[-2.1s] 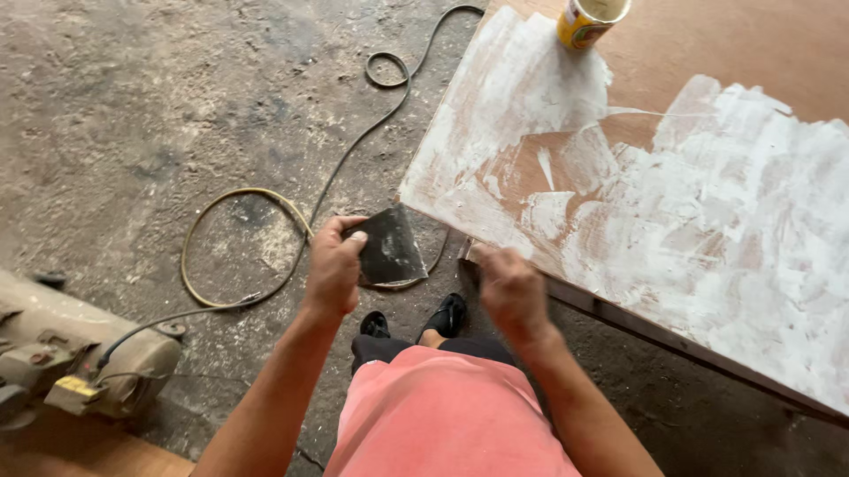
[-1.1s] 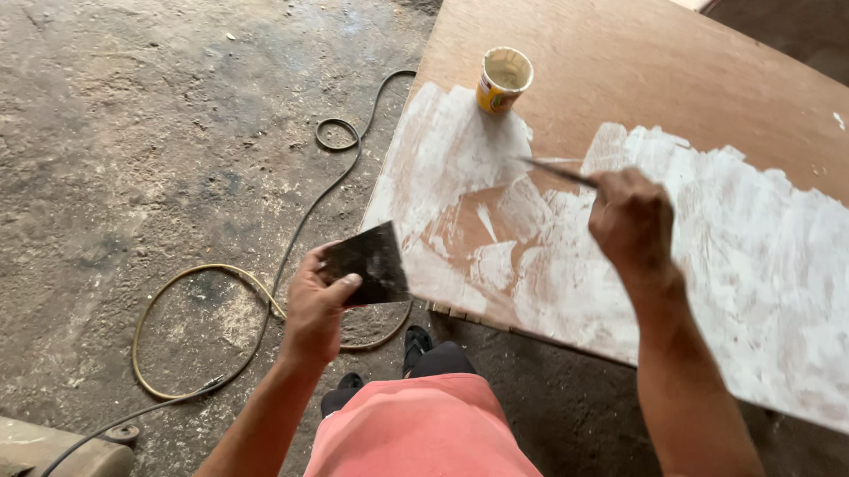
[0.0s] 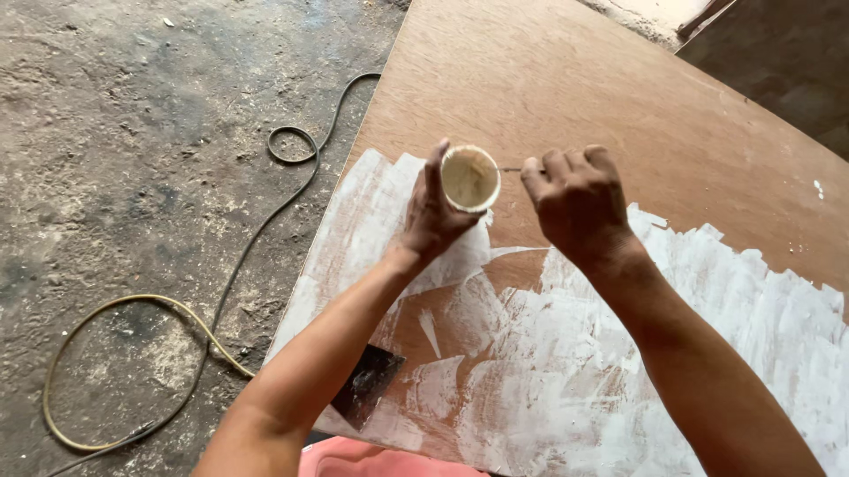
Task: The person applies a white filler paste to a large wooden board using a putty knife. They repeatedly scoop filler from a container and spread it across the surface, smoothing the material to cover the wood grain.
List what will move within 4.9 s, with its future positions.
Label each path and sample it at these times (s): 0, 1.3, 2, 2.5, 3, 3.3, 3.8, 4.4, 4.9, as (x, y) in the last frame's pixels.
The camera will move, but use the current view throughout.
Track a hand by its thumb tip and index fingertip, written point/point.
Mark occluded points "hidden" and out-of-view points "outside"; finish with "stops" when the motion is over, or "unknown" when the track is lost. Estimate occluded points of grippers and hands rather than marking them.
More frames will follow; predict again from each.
yellow and white filler tub: (468, 182) (471, 292) (473, 287) (473, 275) (485, 270) (488, 259) (452, 233) (436, 234) (448, 241)
narrow black-handled putty knife: (517, 170) (492, 275) (493, 291) (494, 292) (519, 288) (553, 266) (536, 242) (555, 243) (583, 272)
left hand: (490, 207)/(443, 142) (468, 332)/(468, 242) (478, 314)/(462, 238) (476, 302)/(466, 230) (488, 301)/(485, 232) (499, 284)/(487, 214) (469, 263)/(439, 188) (463, 270)/(417, 201) (455, 275)/(423, 225)
right hand: (532, 168)/(532, 164) (516, 282)/(516, 273) (512, 286)/(526, 297) (514, 286)/(516, 290) (534, 291)/(533, 291) (577, 276)/(574, 272) (553, 253)/(552, 245) (575, 279)/(570, 258) (609, 308)/(606, 283)

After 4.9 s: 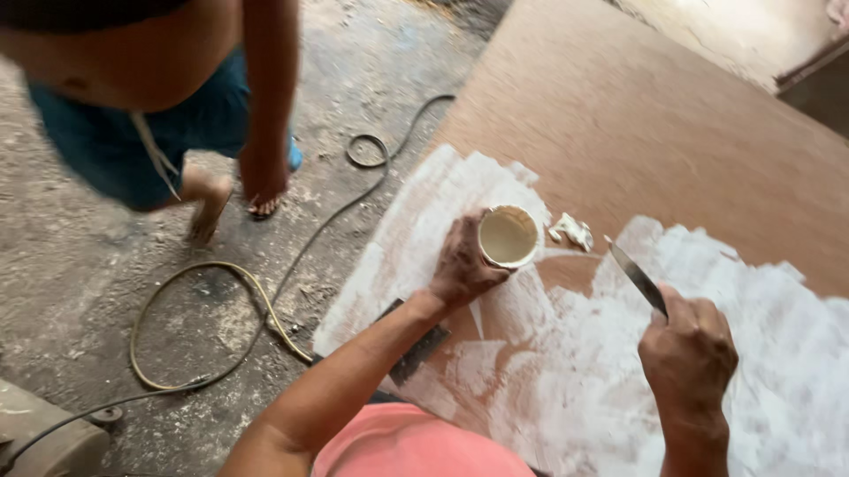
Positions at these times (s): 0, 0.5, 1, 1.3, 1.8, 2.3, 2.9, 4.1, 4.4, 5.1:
wide black scraper blade: (414, 346) (414, 346) (414, 346) (414, 346) (395, 348) (602, 234) (587, 189) (429, 321) (416, 296) (369, 328)
yellow and white filler tub: (507, 237) (565, 304) (631, 361) stops
narrow black-handled putty knife: (639, 280) (669, 321) (673, 371) (666, 382) stops
left hand: (510, 263)/(489, 212) (567, 340)/(553, 269) (589, 375)/(607, 318) (428, 272)/(424, 242) (309, 287)/(308, 262) (364, 273)/(349, 229) (392, 264)/(369, 226) (383, 258)/(373, 231) (362, 290)/(355, 290) (345, 287)/(338, 305)
right hand: (663, 316)/(662, 291) (697, 360)/(697, 334) (686, 409)/(689, 385) (527, 364)/(542, 330) (397, 317)/(382, 301) (599, 240)/(611, 235) (581, 183)/(581, 181) (441, 317)/(441, 309) (410, 295)/(426, 285) (366, 337)/(380, 325)

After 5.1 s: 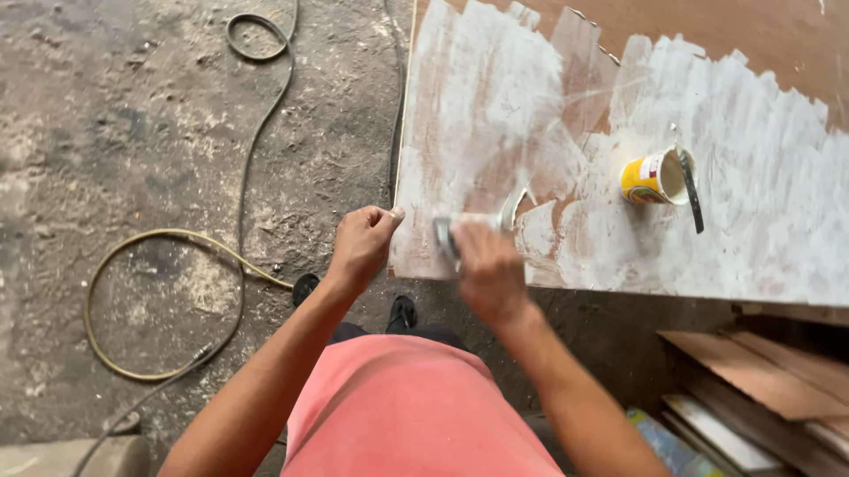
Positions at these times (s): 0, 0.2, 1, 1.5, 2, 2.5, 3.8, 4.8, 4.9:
wide black scraper blade: (448, 242) (488, 280) (543, 263) (565, 226) (541, 256) hidden hidden (640, 72) (621, 25)
left hand: (398, 212)/(392, 233) (408, 227)/(401, 241) (432, 254)/(412, 256) (405, 256)/(398, 261) (405, 256)/(406, 257) (355, 255)/(357, 244) outside outside outside
right hand: (458, 252)/(463, 236) (506, 283)/(494, 267) (549, 260)/(539, 248) (581, 226)/(571, 215) (550, 274)/(546, 270) (499, 268)/(498, 270) (583, 119)/(581, 130) (631, 88)/(634, 88) (605, 47)/(613, 40)

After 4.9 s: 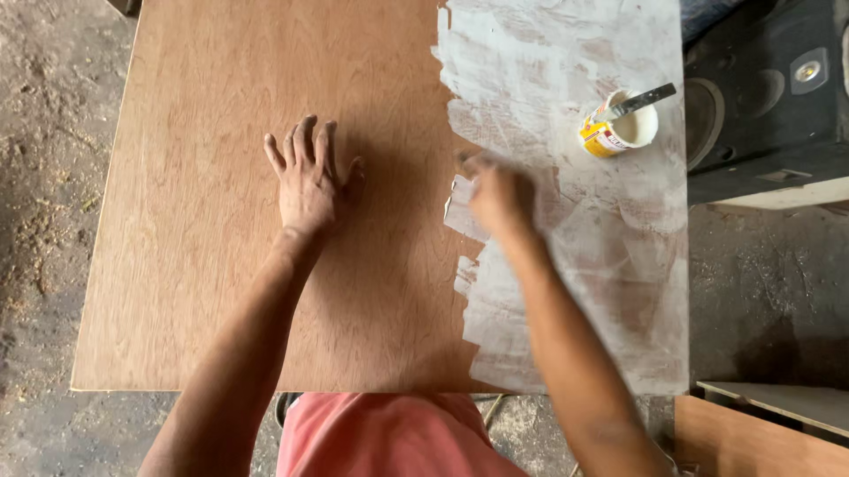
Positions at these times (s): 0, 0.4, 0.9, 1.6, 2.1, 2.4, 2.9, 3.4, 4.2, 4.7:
wide black scraper blade: (466, 163) (487, 131) (440, 164) (569, 197) (576, 185) (619, 203) (617, 181) (629, 206) (682, 214) (648, 228)
left hand: (359, 162)/(325, 124) (363, 165)/(331, 126) (365, 171)/(334, 129) (369, 168)/(331, 123) (370, 174)/(334, 130) (369, 174)/(332, 130) (371, 174)/(335, 131) (370, 172)/(334, 130) (367, 169)/(332, 136) (363, 175)/(334, 145)
right hand: (484, 180)/(468, 163) (494, 152)/(487, 140) (456, 179)/(453, 176) (573, 202)/(574, 198) (581, 197)/(581, 199) (619, 209)/(620, 209) (621, 187)/(615, 174) (633, 217)/(633, 206) (691, 221)/(686, 213) (667, 250)/(662, 241)

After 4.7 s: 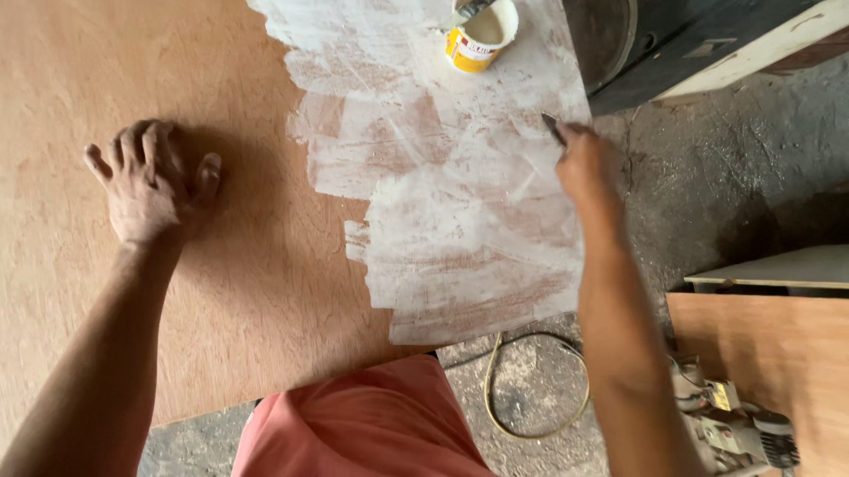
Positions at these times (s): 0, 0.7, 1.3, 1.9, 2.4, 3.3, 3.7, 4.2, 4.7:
wide black scraper blade: (553, 130) (469, 96) (432, 371) (483, 430) (375, 336) (401, 371) (451, 376) (442, 363) (470, 365)
left hand: (207, 157)/(161, 132) (208, 153)/(158, 127) (251, 223)/(215, 164) outside (260, 395)/(241, 348) (264, 365)/(251, 324) (262, 370)/(248, 327) (261, 377)/(247, 326) (253, 372)/(243, 326)
right hand: (577, 147)/(572, 140) (473, 102)/(469, 97) (445, 385)/(435, 361) (503, 445)/(500, 413) (395, 343)/(367, 328) (429, 370)/(394, 379) (472, 370)/(442, 379) (461, 362)/(433, 366) (485, 348)/(458, 361)

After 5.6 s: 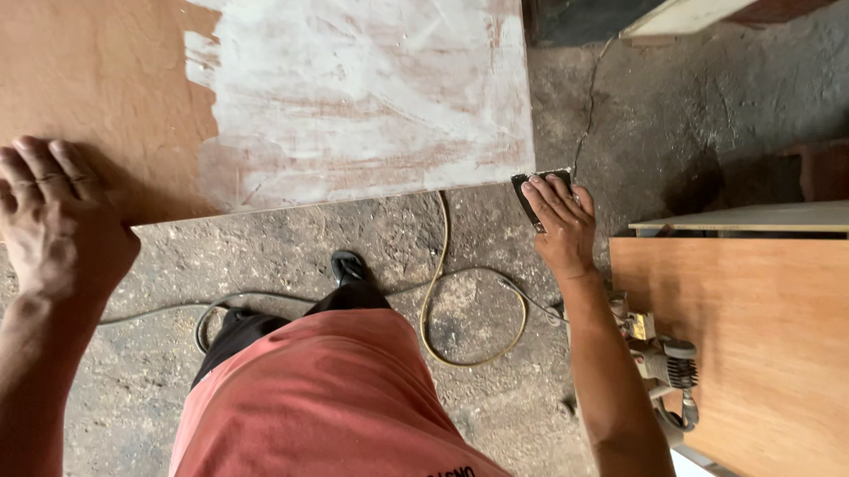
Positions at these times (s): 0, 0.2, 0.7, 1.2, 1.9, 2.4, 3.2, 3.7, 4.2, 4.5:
wide black scraper blade: (541, 195) (547, 202) (479, 139) (478, 71) (505, 59) (386, 62) (60, 23) outside outside hidden
left hand: (105, 211)/(50, 140) (102, 215)/(42, 147) (130, 294)/(128, 292) (84, 295)/(54, 272) (308, 137)/(303, 126) (126, 249)/(124, 254) outside outside outside unknown
right hand: (548, 215)/(529, 186) (558, 214)/(539, 190) (492, 156)/(488, 139) (491, 84)/(482, 70) (528, 74)/(508, 56) (392, 73)/(405, 65) (60, 39)/(84, 17) outside outside unknown

